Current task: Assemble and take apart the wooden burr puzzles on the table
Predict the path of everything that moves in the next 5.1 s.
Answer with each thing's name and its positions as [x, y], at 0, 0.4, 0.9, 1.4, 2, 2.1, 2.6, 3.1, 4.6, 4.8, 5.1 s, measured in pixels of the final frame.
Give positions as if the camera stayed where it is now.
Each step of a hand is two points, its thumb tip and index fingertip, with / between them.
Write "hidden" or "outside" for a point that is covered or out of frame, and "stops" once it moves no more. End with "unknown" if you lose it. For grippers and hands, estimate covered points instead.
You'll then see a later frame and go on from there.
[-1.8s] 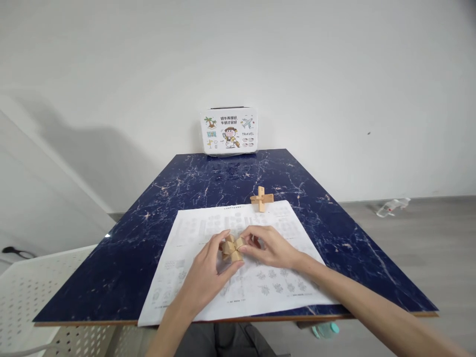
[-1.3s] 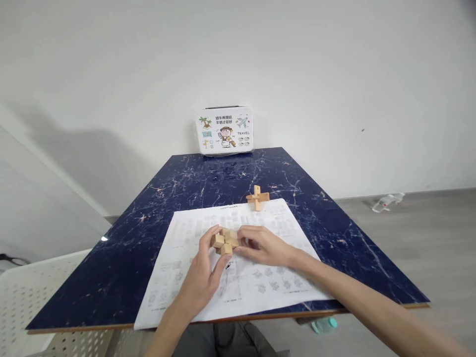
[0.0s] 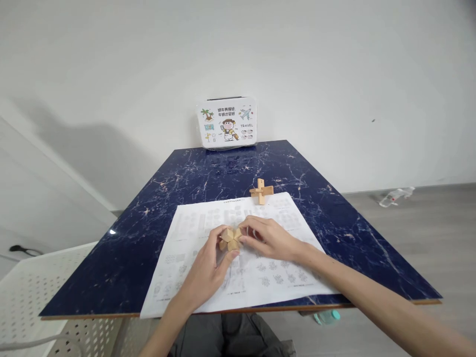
light notched wooden puzzle block: [231, 239] [233, 241] [232, 240] [232, 243] [231, 242] [229, 241] [219, 234] [231, 243] [233, 248] [227, 243] [222, 239]
light notched wooden puzzle block: [229, 238] [231, 240] [231, 239] [231, 242] [230, 241] [228, 240] [219, 233] [231, 242] [232, 247] [238, 237] [241, 234]
light notched wooden puzzle block: [234, 237] [236, 239] [236, 237] [236, 240] [234, 239] [233, 238] [222, 234] [234, 241] [237, 245] [240, 237] [239, 234]
left hand: [234, 248]/[229, 230] [234, 250]/[231, 230] [236, 251]/[225, 225] [237, 254]/[231, 229] [236, 255]/[224, 226] [235, 254]/[223, 226] [216, 240]/[210, 221] [234, 248]/[232, 230] [240, 261]/[233, 229] [235, 254]/[225, 225] [232, 250]/[219, 221]
right hand: [241, 240]/[240, 236] [241, 244]/[243, 242] [241, 244]/[239, 238] [241, 245]/[239, 240] [240, 250]/[236, 239] [240, 248]/[236, 235] [238, 249]/[237, 240] [239, 240]/[242, 240] [241, 242]/[262, 262] [245, 233]/[264, 254] [244, 227]/[264, 248]

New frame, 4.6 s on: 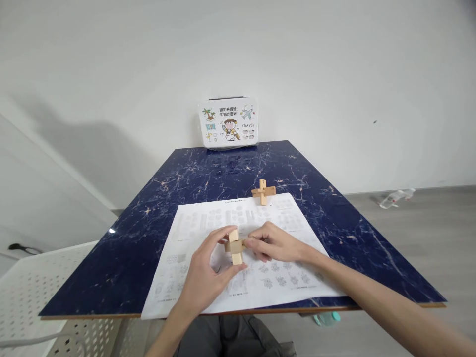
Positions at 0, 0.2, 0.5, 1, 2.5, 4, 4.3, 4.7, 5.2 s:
light notched wooden puzzle block: [236, 248] [229, 243] [224, 239] [184, 232] [179, 239] [186, 234] [175, 222] [171, 223] [167, 227]
light notched wooden puzzle block: [235, 247] [241, 237] [244, 234] [243, 230] [165, 256] [180, 229] [170, 219] [167, 219] [162, 221]
light notched wooden puzzle block: [239, 245] [243, 237] [241, 234] [238, 228] [214, 237] [183, 230] [173, 219] [169, 221] [164, 223]
brown slotted wooden puzzle slat: [264, 191] [264, 191] [264, 191] [264, 191] [264, 191] [264, 191] [264, 191] [262, 193] [234, 216]
brown slotted wooden puzzle slat: [263, 192] [263, 192] [263, 192] [263, 192] [263, 192] [263, 192] [263, 192] [261, 190] [235, 216]
brown notched wooden puzzle slat: [263, 192] [263, 192] [263, 192] [263, 192] [263, 192] [263, 192] [263, 192] [262, 192] [234, 216]
left hand: [242, 261]/[236, 229] [238, 255]/[228, 225] [234, 250]/[222, 221] [193, 239]/[184, 224] [166, 237]/[170, 240] [195, 235]/[184, 224] [186, 222]/[173, 215] [186, 219]/[165, 200] [227, 227]/[221, 199]
right hand: [244, 243]/[264, 262] [248, 233]/[267, 255] [247, 228]/[267, 248] [246, 224]/[265, 246] [223, 238]/[239, 246] [230, 234]/[226, 233] [252, 202]/[254, 189] [248, 202]/[250, 195] [240, 210]/[245, 223]

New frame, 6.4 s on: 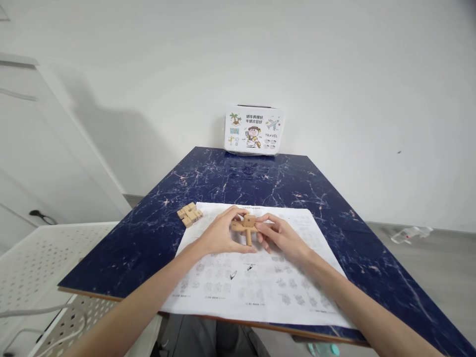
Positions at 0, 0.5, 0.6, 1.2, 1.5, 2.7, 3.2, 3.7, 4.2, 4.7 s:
brown slotted wooden puzzle slat: [246, 225] [248, 223] [248, 219] [248, 219] [247, 220] [256, 214] [254, 212] [267, 211] [257, 214] [259, 221]
brown slotted wooden puzzle slat: [248, 229] [249, 231] [250, 232] [247, 227] [248, 227] [248, 230] [249, 228] [254, 223] [257, 224] [255, 229]
brown notched wooden puzzle slat: [248, 225] [249, 226] [249, 227] [248, 230] [249, 231] [245, 238] [246, 236] [258, 230] [255, 238] [254, 239]
left hand: [256, 251]/[250, 216] [257, 252]/[251, 214] [257, 251]/[249, 212] [256, 244]/[251, 208] [257, 246]/[249, 206] [255, 223]/[256, 235] [255, 221]/[254, 237] [254, 233]/[250, 242] [254, 236]/[251, 237] [261, 241]/[261, 220]
right hand: [256, 224]/[256, 225] [260, 221]/[257, 223] [263, 218]/[259, 220] [264, 217]/[264, 222] [261, 219]/[256, 220] [263, 220]/[264, 226] [264, 216]/[265, 220] [275, 206]/[276, 218] [267, 215]/[264, 215] [264, 216]/[257, 218]

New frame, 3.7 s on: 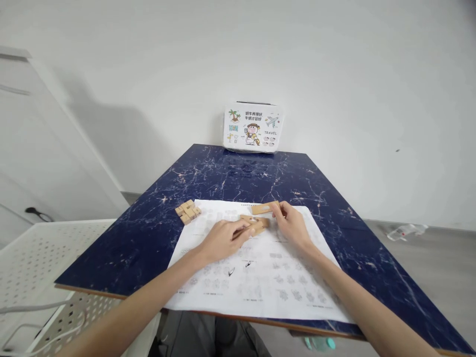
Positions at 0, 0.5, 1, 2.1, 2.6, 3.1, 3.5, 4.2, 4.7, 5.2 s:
brown slotted wooden puzzle slat: [265, 209] [256, 212] [256, 219] [176, 230] [178, 227] [180, 224] [182, 222] stops
brown slotted wooden puzzle slat: [251, 221] [254, 222] [255, 226] [169, 240] [170, 236] [174, 232] stops
brown notched wooden puzzle slat: [256, 228] [253, 236] [251, 237] [161, 251] [162, 246] [168, 241] stops
left hand: [252, 230]/[248, 240] [252, 233]/[248, 235] [258, 239]/[259, 218] [166, 253]/[175, 227] [164, 251]/[156, 219] [170, 245]/[162, 215] [174, 228]/[166, 205] [160, 189]/[166, 189] [170, 195]/[169, 188] [169, 196]/[170, 190]
right hand: [273, 204]/[274, 216] [265, 213]/[262, 212] [262, 213]/[255, 216] [264, 215]/[261, 213] stops

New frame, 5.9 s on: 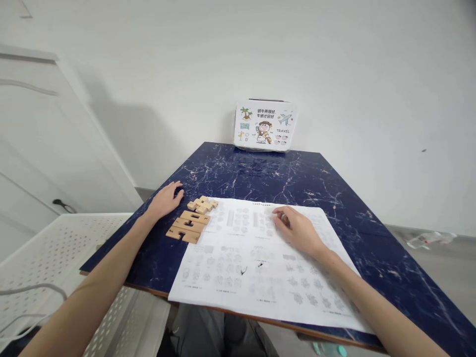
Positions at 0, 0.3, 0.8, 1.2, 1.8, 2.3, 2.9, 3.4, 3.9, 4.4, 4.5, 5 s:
light notched wooden puzzle block: [205, 207] [205, 207] [205, 207] [205, 207] [207, 205] [212, 200] [230, 202] [260, 223] [250, 235] stops
light notched wooden puzzle block: [198, 204] [198, 204] [198, 204] [198, 204] [198, 202] hidden hidden hidden [252, 220] [251, 220] [251, 220] [254, 210]
light notched wooden puzzle block: [202, 205] [202, 205] [202, 205] [202, 205] [204, 202] hidden hidden hidden [269, 226] [273, 217] [274, 215] [272, 206]
left hand: [183, 192]/[183, 186] [183, 191]/[184, 186] [183, 191]/[184, 186] [183, 191]/[184, 186] [212, 208]/[210, 189] [221, 205]/[218, 189] [236, 205]/[235, 194] [273, 219]/[273, 209] [257, 218]/[256, 221] [258, 228]/[256, 221] [258, 230]/[255, 222] [253, 211]/[249, 214]
right hand: [276, 217]/[274, 215] [277, 218]/[274, 215] [277, 218]/[274, 216] [277, 218]/[274, 216] [277, 218]/[274, 215] [278, 217]/[274, 216] [278, 216]/[273, 214] [277, 216]/[274, 214] [269, 224]/[268, 224] [271, 221]/[269, 218] [272, 219]/[269, 216] [278, 211]/[274, 209]

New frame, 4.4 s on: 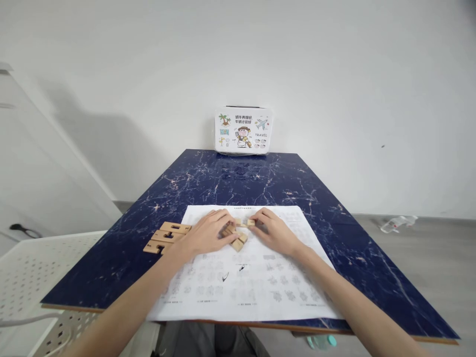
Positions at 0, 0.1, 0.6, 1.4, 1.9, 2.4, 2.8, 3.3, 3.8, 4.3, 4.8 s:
light notched wooden puzzle block: [231, 228] [231, 227] [234, 217] [237, 218] [239, 219] [236, 213] [237, 213] [240, 208] [239, 214] [242, 216] [241, 207]
light notched wooden puzzle block: [250, 223] [251, 221] [249, 212] [250, 212] [250, 214] [245, 216] [250, 215] [258, 218] [251, 224] [249, 219] [263, 210]
left hand: [238, 235]/[236, 228] [238, 236]/[236, 229] [233, 218]/[229, 221] [236, 220]/[236, 214] [237, 217]/[241, 213] [234, 214]/[239, 213] [234, 211]/[240, 216] [234, 213]/[239, 208] [240, 220]/[239, 212] [246, 229]/[244, 230] [240, 216]/[240, 219]
right hand: [251, 226]/[249, 223] [252, 224]/[250, 222] [256, 215]/[254, 214] [257, 219]/[247, 218] [256, 222]/[243, 221] [250, 222]/[244, 219] [249, 223]/[246, 214] [262, 208]/[256, 208] [255, 218]/[247, 216] [253, 217]/[247, 213] [266, 205]/[263, 200]

